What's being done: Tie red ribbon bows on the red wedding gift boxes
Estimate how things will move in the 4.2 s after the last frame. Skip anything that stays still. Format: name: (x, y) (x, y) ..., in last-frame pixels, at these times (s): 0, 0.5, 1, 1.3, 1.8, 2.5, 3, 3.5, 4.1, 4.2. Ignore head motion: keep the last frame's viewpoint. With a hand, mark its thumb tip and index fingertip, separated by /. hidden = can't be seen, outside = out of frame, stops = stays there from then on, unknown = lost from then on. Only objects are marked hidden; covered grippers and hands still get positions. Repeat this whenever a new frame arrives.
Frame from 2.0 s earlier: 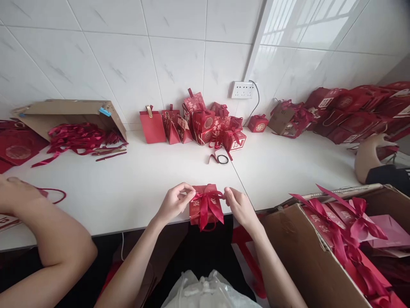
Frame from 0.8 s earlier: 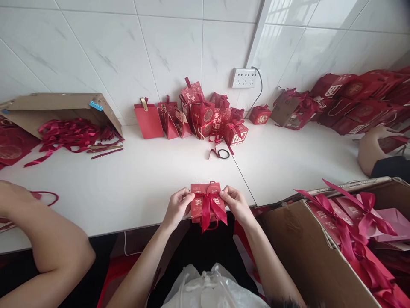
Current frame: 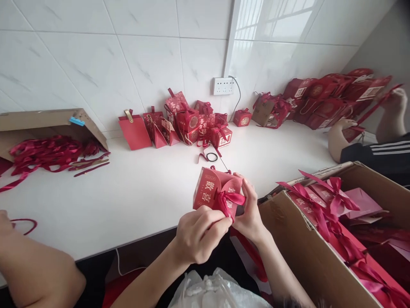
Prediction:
red gift box with ribbon bow: (218, 193) (245, 202) (271, 199) (338, 218) outside outside outside outside outside outside
left hand: (221, 221)/(229, 220) (266, 256)/(273, 257) (218, 172)/(220, 171) (277, 206)/(284, 196) (276, 215)/(289, 206) (293, 219)/(309, 213) stops
right hand: (221, 208)/(244, 180) (242, 221)/(288, 192) (290, 223)/(297, 190) (373, 231)/(315, 212) outside outside outside outside outside outside

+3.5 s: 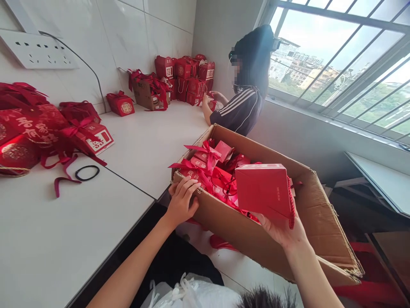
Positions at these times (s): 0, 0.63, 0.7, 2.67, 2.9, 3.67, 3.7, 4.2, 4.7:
red gift box with ribbon bow: (264, 192) (252, 189) (250, 191) hidden hidden hidden hidden hidden hidden
left hand: (194, 196)/(200, 185) (193, 197)/(200, 186) (193, 196)/(199, 185) (131, 218)/(138, 198) outside outside outside outside outside
right hand: (281, 188)/(266, 185) (275, 184)/(258, 185) (274, 185)/(258, 183) unknown

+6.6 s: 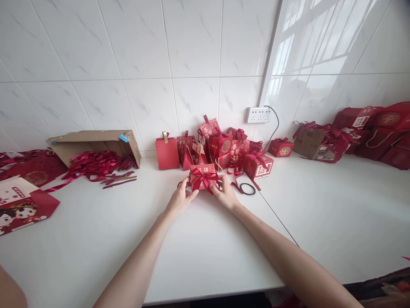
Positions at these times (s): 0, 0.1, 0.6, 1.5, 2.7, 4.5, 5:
red satin ribbon: (203, 179) (203, 179) (203, 178) (201, 167) stops
left hand: (196, 190)/(191, 177) (196, 190)/(191, 177) (196, 190)/(192, 177) (194, 184)/(188, 183) (200, 190)/(201, 195) (198, 189)/(197, 194) (155, 178)/(154, 181)
right hand: (210, 184)/(215, 181) (210, 184)/(215, 181) (210, 184)/(215, 182) (212, 181)/(215, 188) (209, 183)/(205, 180) (207, 188)/(207, 200) (244, 168)/(243, 176)

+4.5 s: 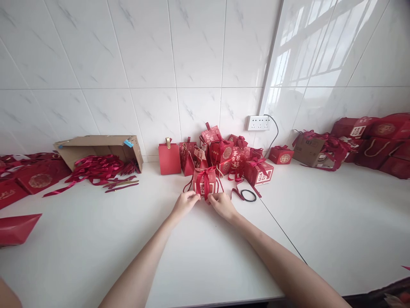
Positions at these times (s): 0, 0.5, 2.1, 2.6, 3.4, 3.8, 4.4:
red gift box with cord handles: (204, 183) (204, 183) (204, 183) (204, 183) (211, 189) (204, 200) (201, 202)
red satin ribbon: (204, 176) (204, 174) (209, 178) (211, 176) (197, 182) (207, 198) (211, 216)
left hand: (200, 195)/(199, 199) (158, 183)/(157, 186) unknown
right hand: (209, 193)/(209, 205) (246, 175)/(244, 182) (250, 173)/(255, 184) (234, 175)/(239, 183) (219, 183)/(218, 179) (214, 186)/(213, 182) (207, 196)/(204, 189)

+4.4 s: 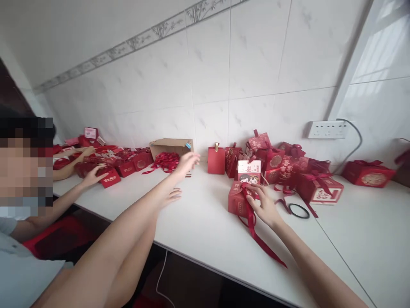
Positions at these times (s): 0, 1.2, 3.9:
red gift box with cord handles: (243, 197) (247, 220) (245, 223)
red satin ribbon: (250, 214) (255, 232) (262, 221)
left hand: (198, 158)/(199, 157) (244, 205)/(244, 210) (247, 208)/(253, 209)
right hand: (249, 195)/(247, 189) (253, 205)/(252, 209) (321, 224)/(327, 239)

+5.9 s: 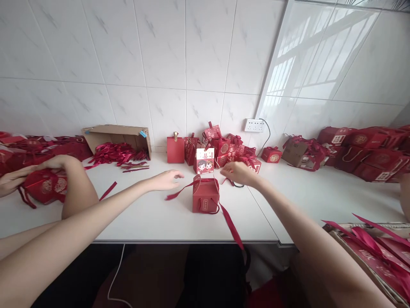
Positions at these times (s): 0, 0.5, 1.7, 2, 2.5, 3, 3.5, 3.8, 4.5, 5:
red satin ribbon: (225, 214) (223, 202) (190, 170) (188, 169) (183, 179) (213, 181) (214, 180) (214, 179) (218, 175) (219, 172)
left hand: (181, 185)/(184, 179) (199, 182)/(194, 185) (190, 162)/(180, 163) (185, 158)/(178, 161) (173, 173)/(169, 173) (202, 179)/(195, 187) (198, 181)/(188, 185) (197, 181)/(187, 185) (176, 167)/(164, 169) (182, 147)/(181, 152)
right hand: (221, 173)/(225, 176) (212, 183)/(217, 186) (202, 177)/(205, 179) (199, 177)/(209, 180) (209, 172)/(214, 176) (210, 179)/(216, 186) (215, 180)/(220, 183) (216, 176)/(219, 185) (227, 163)/(231, 165) (233, 150)/(233, 153)

